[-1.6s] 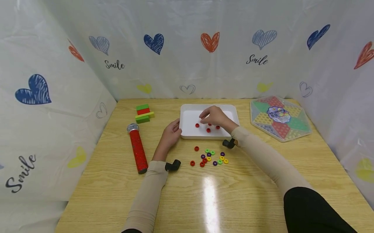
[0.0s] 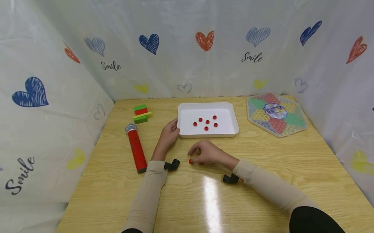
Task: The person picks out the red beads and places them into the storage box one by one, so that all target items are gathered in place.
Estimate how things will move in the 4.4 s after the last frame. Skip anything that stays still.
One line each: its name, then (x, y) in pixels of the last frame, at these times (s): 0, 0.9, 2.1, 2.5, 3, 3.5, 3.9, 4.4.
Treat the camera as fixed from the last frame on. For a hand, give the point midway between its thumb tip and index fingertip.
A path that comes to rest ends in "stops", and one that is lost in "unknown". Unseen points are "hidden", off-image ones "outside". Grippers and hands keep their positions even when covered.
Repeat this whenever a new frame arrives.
red bead: (191, 161) (191, 160) (198, 125) (198, 124) (198, 126) stops
right hand: (188, 160) (189, 162) (196, 127) (196, 126) (198, 128) (198, 127) (197, 127) (195, 135)

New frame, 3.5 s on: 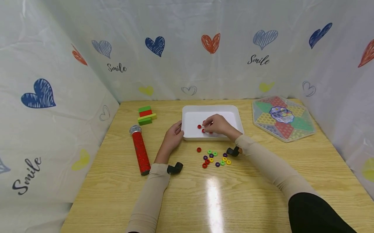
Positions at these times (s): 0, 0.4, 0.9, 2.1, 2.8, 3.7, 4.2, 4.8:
red bead: (199, 150) (199, 150) (199, 150) (199, 151) (200, 144) (207, 125) (207, 124) (207, 131)
right hand: (202, 129) (202, 130) (200, 138) (196, 153) (197, 146) (204, 127) stops

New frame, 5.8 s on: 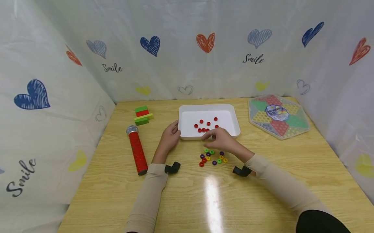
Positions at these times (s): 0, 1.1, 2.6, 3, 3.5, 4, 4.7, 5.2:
red bead: (202, 164) (201, 165) (214, 126) (214, 128) (218, 135) stops
right hand: (202, 144) (198, 167) (211, 129) (211, 130) (211, 130) (210, 137) (202, 160) (202, 163)

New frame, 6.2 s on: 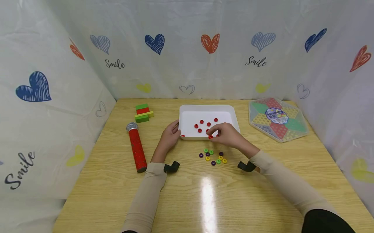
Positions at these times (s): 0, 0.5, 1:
red bead: (210, 137) (214, 125) (214, 127)
right hand: (208, 139) (211, 127) (211, 128)

